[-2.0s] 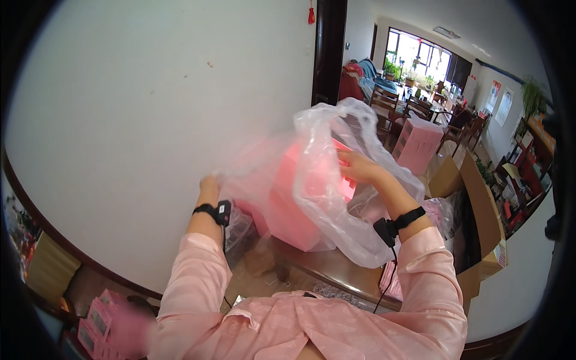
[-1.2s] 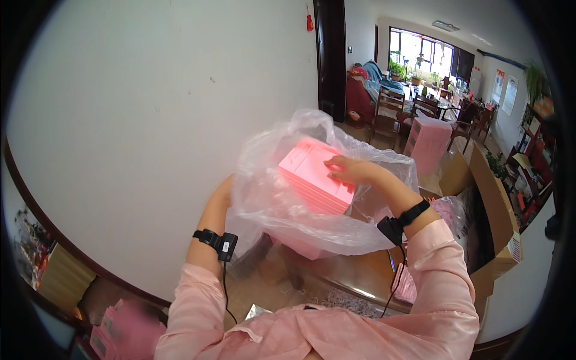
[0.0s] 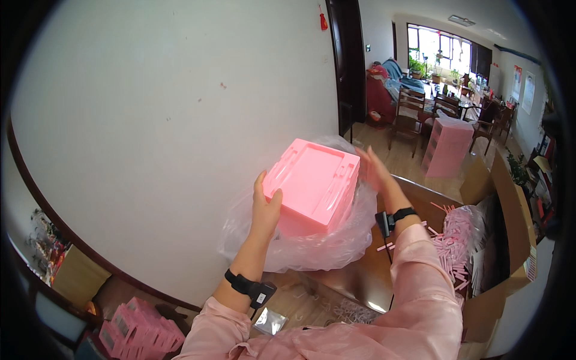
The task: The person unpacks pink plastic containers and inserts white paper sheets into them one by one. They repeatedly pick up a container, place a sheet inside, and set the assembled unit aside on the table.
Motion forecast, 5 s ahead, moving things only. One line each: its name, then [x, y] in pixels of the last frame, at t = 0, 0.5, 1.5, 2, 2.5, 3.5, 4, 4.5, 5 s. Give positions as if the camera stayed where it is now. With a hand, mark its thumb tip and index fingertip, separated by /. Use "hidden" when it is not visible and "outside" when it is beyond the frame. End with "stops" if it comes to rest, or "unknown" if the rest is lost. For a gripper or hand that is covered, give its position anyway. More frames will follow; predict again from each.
large translucent plastic bag: [301, 236] [328, 258] [344, 234] [338, 218] [333, 234] [323, 245] [314, 248] [297, 256] [231, 314]
tall stack of pink plastic trays: [311, 191] [309, 196] [306, 210] [280, 227] [273, 240] [261, 254] [255, 254] [221, 292] outside
left hand: [281, 191]/[266, 172] [270, 194]/[259, 187] [264, 205]/[264, 199] [251, 219]/[253, 214] [214, 245]/[222, 243] [197, 265]/[201, 259] [215, 283]/[198, 273] [175, 336]/[166, 328] unknown
right hand: [368, 147]/[352, 150] [357, 206]/[358, 203] [357, 230]/[361, 227] [328, 223]/[326, 231] [337, 241]/[331, 248] [343, 246]/[338, 251] [337, 247]/[331, 252] [300, 260]/[294, 266] [197, 346]/[197, 352]

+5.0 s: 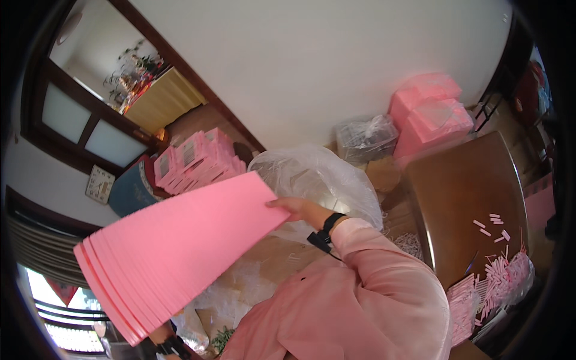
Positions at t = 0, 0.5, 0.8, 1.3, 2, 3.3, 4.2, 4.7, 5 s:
large translucent plastic bag: [320, 184] [280, 214] [280, 214] hidden hidden hidden hidden hidden hidden
tall stack of pink plastic trays: [184, 250] [173, 292] [171, 291] [189, 268] [407, 113] [480, 121] [502, 150] [504, 158] [503, 140]
left hand: [151, 280]/[151, 271] [147, 298]/[151, 292] [151, 298]/[155, 292] [153, 291]/[159, 285] [392, 73]/[398, 80] [497, 75]/[495, 85] [448, 119]/[454, 132] [462, 133]/[465, 150] [468, 125]/[469, 140]
right hand: [266, 203]/[259, 208] [232, 251]/[229, 253] [235, 248]/[232, 252] [265, 231]/[260, 233] [447, 184]/[433, 178] [465, 188]/[462, 196] [521, 184]/[513, 173] [506, 182]/[501, 171] [509, 168]/[502, 162]

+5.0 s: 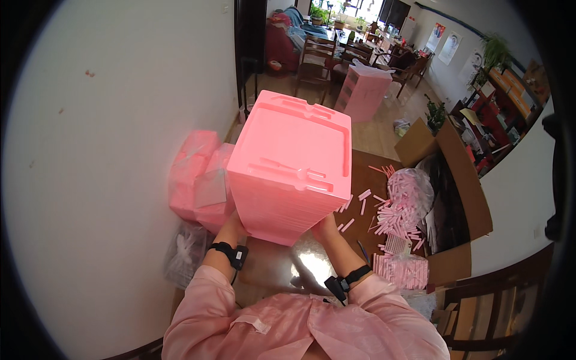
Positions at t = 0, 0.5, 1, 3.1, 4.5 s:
tall stack of pink plastic trays: [290, 168] [282, 165] [280, 161] [276, 158] [261, 185]
left hand: [246, 196]/[259, 199] [238, 221]/[246, 221] [235, 199]/[250, 196] [227, 150]/[247, 141] [305, 208]/[322, 200]
right hand: [321, 197]/[307, 191] [334, 177]/[321, 171] [316, 185]/[303, 187] [341, 120]/[318, 122] [382, 201]/[364, 198]

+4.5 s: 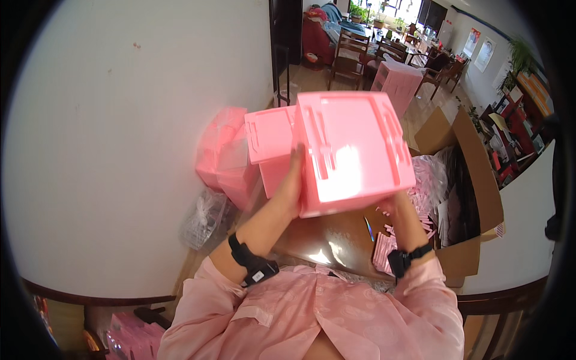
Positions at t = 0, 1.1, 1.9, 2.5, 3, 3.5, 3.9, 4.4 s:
short stack of pink plastic trays: [351, 153] [287, 218] stops
white-backed eyelash card: [405, 231] [405, 231] [396, 233] [348, 229] [314, 263] [353, 265] [368, 270] [345, 237]
iridescent metal tweezers: [369, 229] [369, 229] [369, 229] [369, 229] [360, 223] [396, 262] [419, 274] hidden
left hand: [294, 144]/[316, 148] [232, 213]/[231, 208] [391, 237]/[409, 226] [381, 233]/[366, 200] [336, 263]/[344, 242] [394, 284]/[401, 249] [429, 282]/[426, 264] [404, 254]/[396, 235]
right hand: [378, 161]/[363, 160] [408, 255]/[407, 254] [424, 297]/[423, 300] [393, 258]/[393, 258] [361, 225]/[364, 223] [395, 266]/[391, 264] [419, 278]/[416, 275] [401, 314]/[400, 312]

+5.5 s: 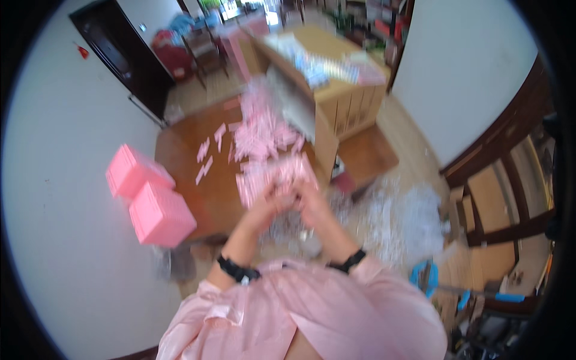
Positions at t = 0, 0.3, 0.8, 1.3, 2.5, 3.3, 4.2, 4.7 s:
white-backed eyelash card: [309, 210] [328, 212] [328, 212] [325, 212] [372, 252] [256, 206] [273, 197] [260, 215]
iridescent metal tweezers: hidden [343, 210] [347, 249] [329, 225] hidden [253, 243] [285, 215] [276, 193]
left hand: [284, 200]/[279, 176] [251, 201]/[245, 191] [227, 197]/[224, 191] [211, 210]/[201, 200] [246, 181]/[244, 172] [189, 209]/[230, 184] [212, 205]/[232, 165] [221, 208]/[246, 177]
right hand: [297, 184]/[294, 183] [345, 215]/[343, 216] [340, 249]/[342, 254] [324, 227]/[325, 230] [371, 280]/[371, 279] [272, 239]/[271, 238] [295, 220]/[294, 219] [287, 194]/[289, 197]

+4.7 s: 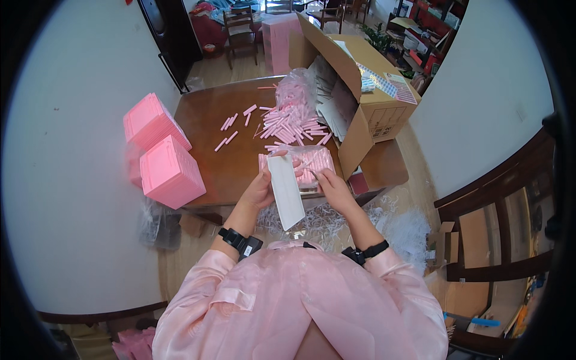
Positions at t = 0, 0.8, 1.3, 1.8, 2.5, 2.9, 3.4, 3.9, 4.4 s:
white-backed eyelash card: [286, 191] [293, 198] [283, 194] [260, 207] [231, 205] [202, 197] [207, 192] [194, 185] [246, 185]
iridescent metal tweezers: [312, 171] [294, 183] [296, 190] [298, 172] [245, 173] [206, 165] [195, 167] [220, 172] [241, 177]
left hand: [263, 170]/[287, 150] [277, 175]/[290, 159] [256, 174]/[276, 157] [226, 188]/[262, 160] [182, 187]/[219, 162] [149, 171]/[188, 155] [152, 168]/[186, 151] [167, 170]/[175, 148] [239, 195]/[231, 163]
right hand: [316, 177]/[316, 181] [298, 184]/[298, 189] [303, 196]/[303, 197] [297, 178]/[299, 177] [243, 174]/[246, 173] [203, 165]/[208, 164] [201, 167]/[204, 167] [287, 214]/[293, 207] [240, 177]/[243, 184]

